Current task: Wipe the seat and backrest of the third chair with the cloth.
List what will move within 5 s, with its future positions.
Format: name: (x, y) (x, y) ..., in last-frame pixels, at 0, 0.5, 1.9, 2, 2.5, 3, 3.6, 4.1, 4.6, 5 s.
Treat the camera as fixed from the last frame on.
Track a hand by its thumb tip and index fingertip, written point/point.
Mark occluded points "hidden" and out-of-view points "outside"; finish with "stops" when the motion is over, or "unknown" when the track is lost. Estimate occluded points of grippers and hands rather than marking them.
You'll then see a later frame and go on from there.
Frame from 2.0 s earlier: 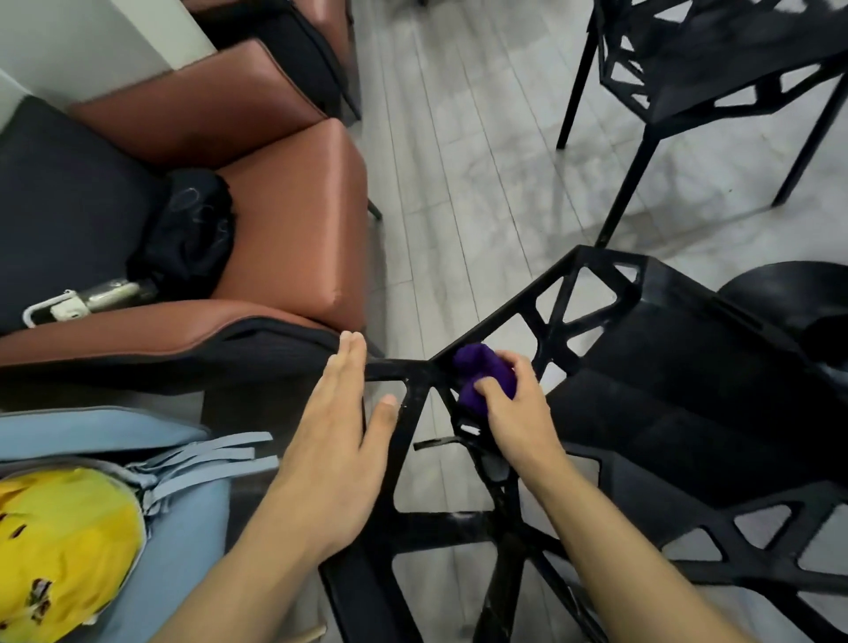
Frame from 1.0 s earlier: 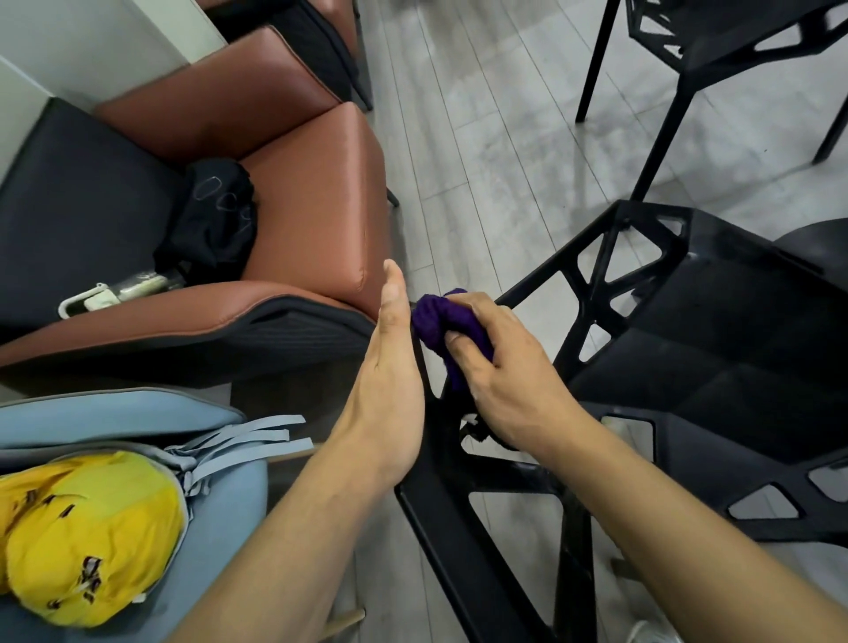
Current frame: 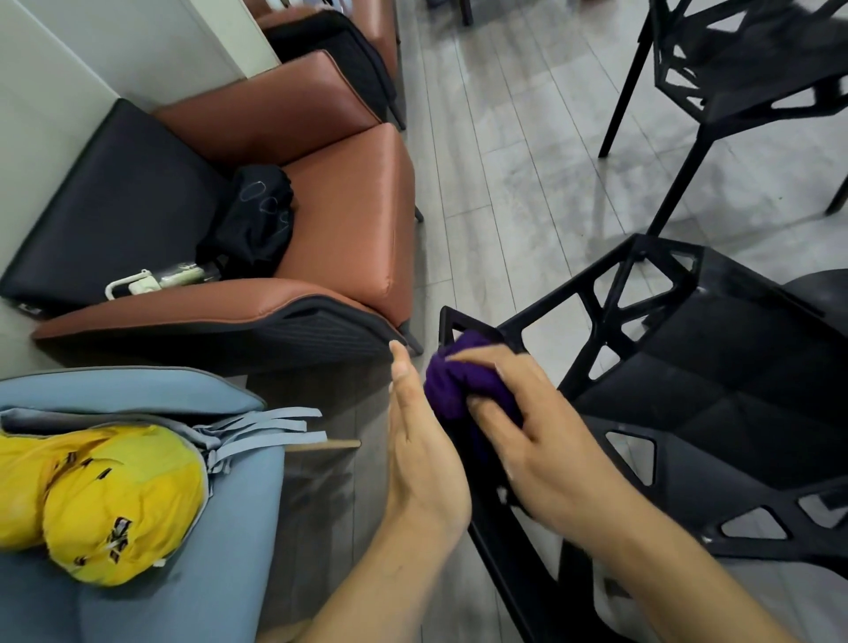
purple cloth: (464, 379) (479, 410) (505, 325) (509, 326) (516, 333) (557, 396) (553, 414) (559, 417) (561, 455) (583, 471)
left hand: (406, 355)/(401, 328) (412, 369)/(404, 321) (499, 278)/(486, 253) (509, 270)/(493, 254) (517, 273)/(497, 265) (510, 282)/(492, 260) (505, 277)/(488, 263) (507, 280)/(491, 268) (490, 311)/(460, 275) (568, 465)/(502, 387)
right hand: (473, 401)/(446, 373) (478, 433)/(454, 407) (510, 326)/(505, 323) (510, 327)/(505, 324) (521, 335)/(511, 334) (561, 390)/(557, 389) (543, 421)/(551, 412) (558, 419)/(556, 416) (570, 456)/(566, 445) (578, 480)/(566, 456)

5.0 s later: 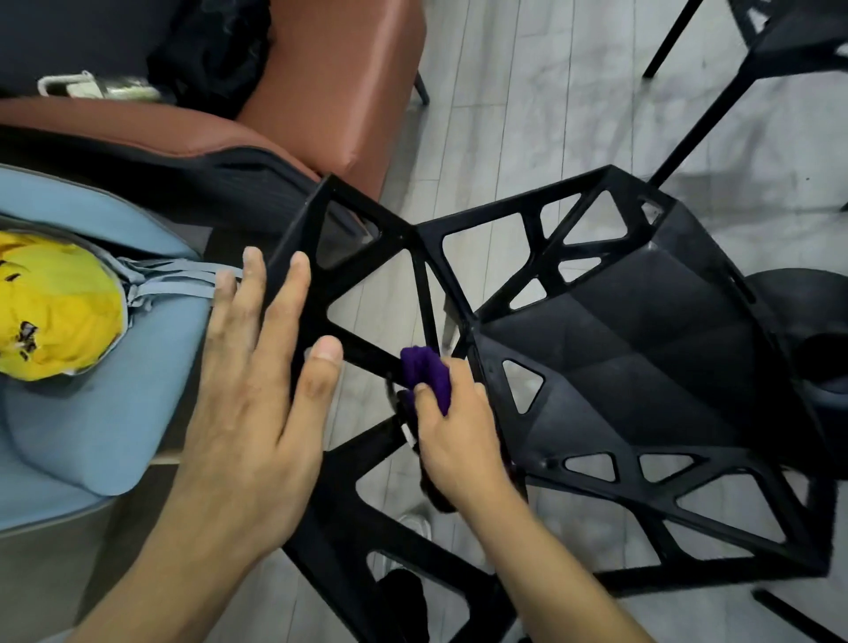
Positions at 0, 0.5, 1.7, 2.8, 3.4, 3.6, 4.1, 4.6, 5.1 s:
purple cloth: (425, 375) (448, 353) (479, 361) (447, 381) (393, 391) (382, 415) (485, 459) (463, 454) (469, 458)
left hand: (325, 343)/(306, 257) (319, 339)/(311, 260) (354, 344)/(337, 275) (318, 334)/(339, 270) (314, 338)/(331, 270) (313, 339)/(334, 272) (314, 336)/(328, 280) (330, 342)/(327, 284) (327, 336)/(322, 280)
right hand: (415, 380)/(417, 359) (452, 353)/(453, 348) (474, 382)/(479, 365) (441, 389)/(445, 383) (384, 399)/(387, 384) (362, 415)/(360, 397) (480, 470)/(494, 444) (450, 473)/(475, 437) (457, 488)/(483, 449)

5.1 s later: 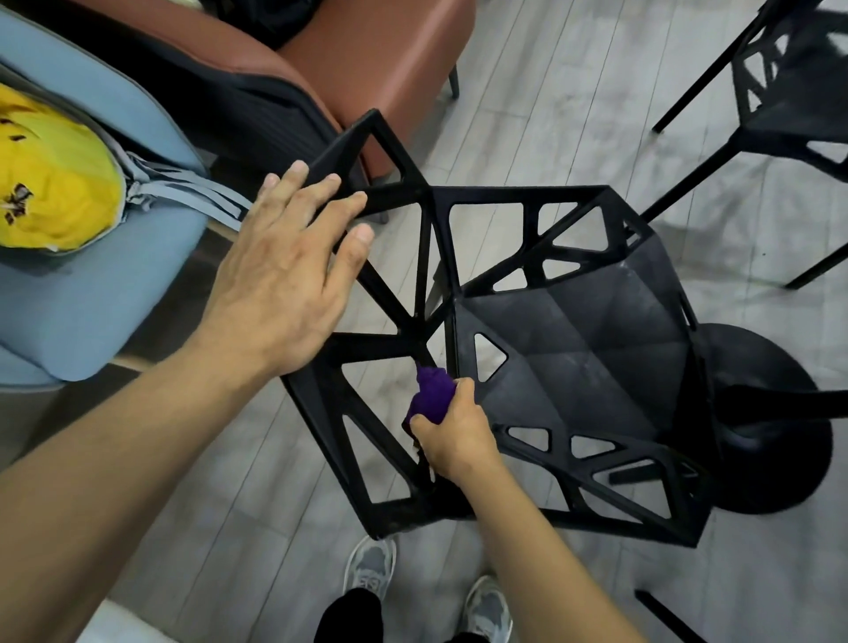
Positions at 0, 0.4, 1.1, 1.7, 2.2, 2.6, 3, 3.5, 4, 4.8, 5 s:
purple cloth: (432, 395) (425, 372) (433, 408) (431, 404) (477, 344) (442, 354) (445, 338) (468, 409) (465, 450) (441, 488) (464, 502)
left hand: (359, 225)/(355, 192) (366, 237)/(357, 199) (378, 248)/(355, 209) (380, 251)/(349, 209) (421, 407)/(403, 364) (389, 398)/(371, 354) (403, 404)/(381, 354) (411, 404)/(401, 348) (410, 404)/(401, 350) (404, 420)/(405, 343) (406, 419)/(408, 346)
right hand: (416, 417)/(445, 391) (411, 390)/(439, 368) (417, 419)/(449, 399) (415, 421)/(443, 403) (474, 359)/(482, 331) (446, 376)/(445, 358) (443, 359)/(444, 347) (467, 414)/(468, 421) (456, 446)/(479, 454) (432, 489)/(436, 524) (459, 498)/(456, 530)

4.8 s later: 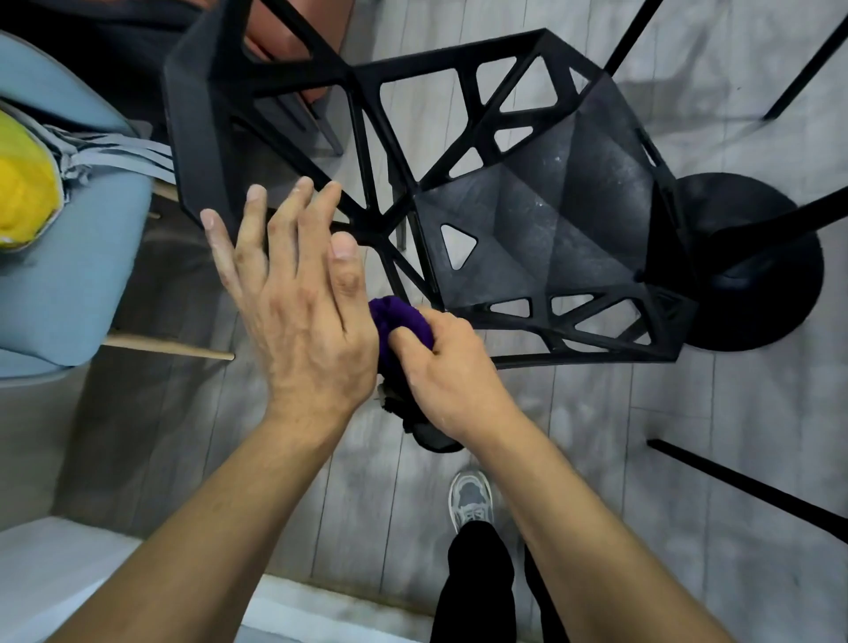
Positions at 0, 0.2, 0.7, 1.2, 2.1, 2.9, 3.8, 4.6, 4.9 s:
purple cloth: (400, 326) (434, 346) (367, 313) (348, 309) (439, 340) (540, 324) (557, 199) (487, 133) (517, 109)
left hand: (324, 238)/(322, 184) (326, 237)/(325, 186) (261, 230)/(262, 159) (187, 173)/(153, 108) (229, 159)/(169, 97) (508, 325)/(480, 291) (507, 248)/(485, 218) stops
right hand: (392, 329)/(402, 357) (428, 342)/(432, 372) (373, 320)/(367, 335) (346, 309)/(327, 306) (439, 337)/(439, 341) (540, 324)/(542, 311) (552, 223)/(558, 184) (495, 157)/(487, 127) (520, 133)/(520, 101)

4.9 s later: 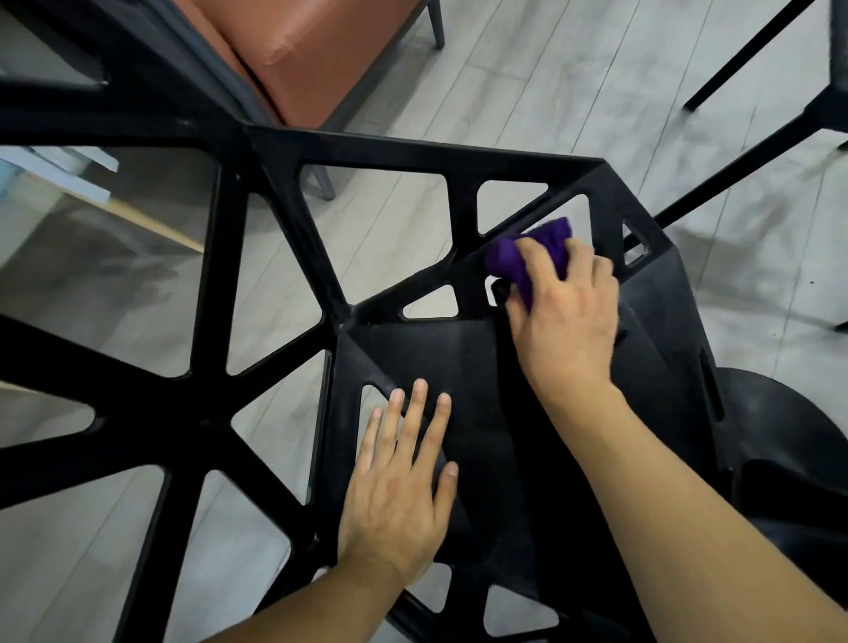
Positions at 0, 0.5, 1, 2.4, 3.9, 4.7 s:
purple cloth: (529, 257) (586, 305) (624, 297) (558, 307) (680, 247) (645, 291)
left hand: (446, 460)/(433, 396) (444, 463)/(433, 398) (476, 429)/(470, 368) (432, 429)/(445, 391) (571, 448)/(580, 383) (569, 445)/(569, 376)
right hand: (523, 293)/(537, 248) (566, 340)/(589, 294) (595, 326)/(627, 283) (513, 336)/(536, 300) (650, 259)/(688, 229) (621, 319)/(647, 276)

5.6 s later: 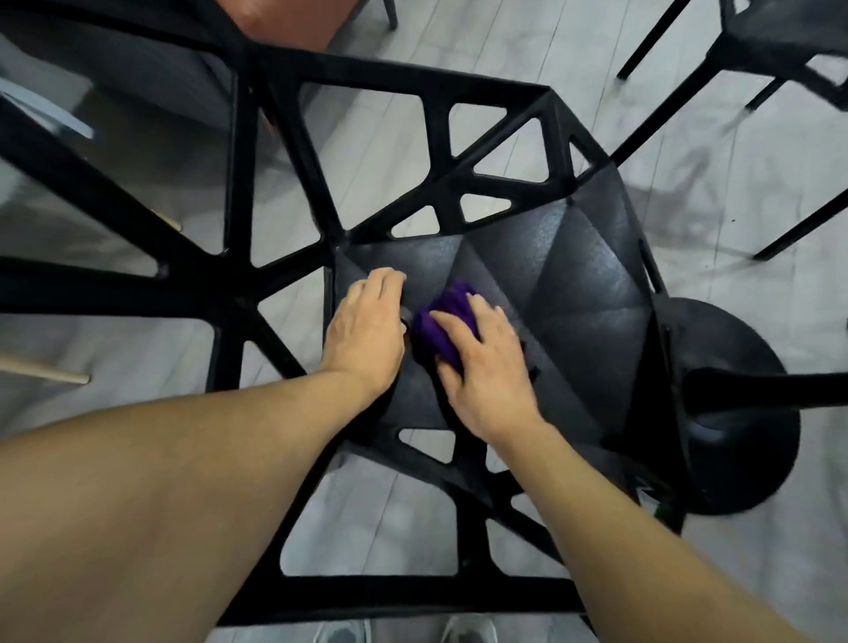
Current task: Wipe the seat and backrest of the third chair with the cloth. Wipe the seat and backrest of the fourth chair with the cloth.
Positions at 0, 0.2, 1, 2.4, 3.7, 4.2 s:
purple cloth: (447, 320) (412, 360) (667, 305) (521, 500) outside outside
left hand: (385, 319)/(400, 281) (377, 326)/(391, 285) (570, 390)/(570, 320) (433, 403)/(452, 349) outside outside
right hand: (437, 368)/(435, 319) (424, 402)/(410, 351) (653, 302)/(691, 292) (527, 525)/(509, 477) outside outside

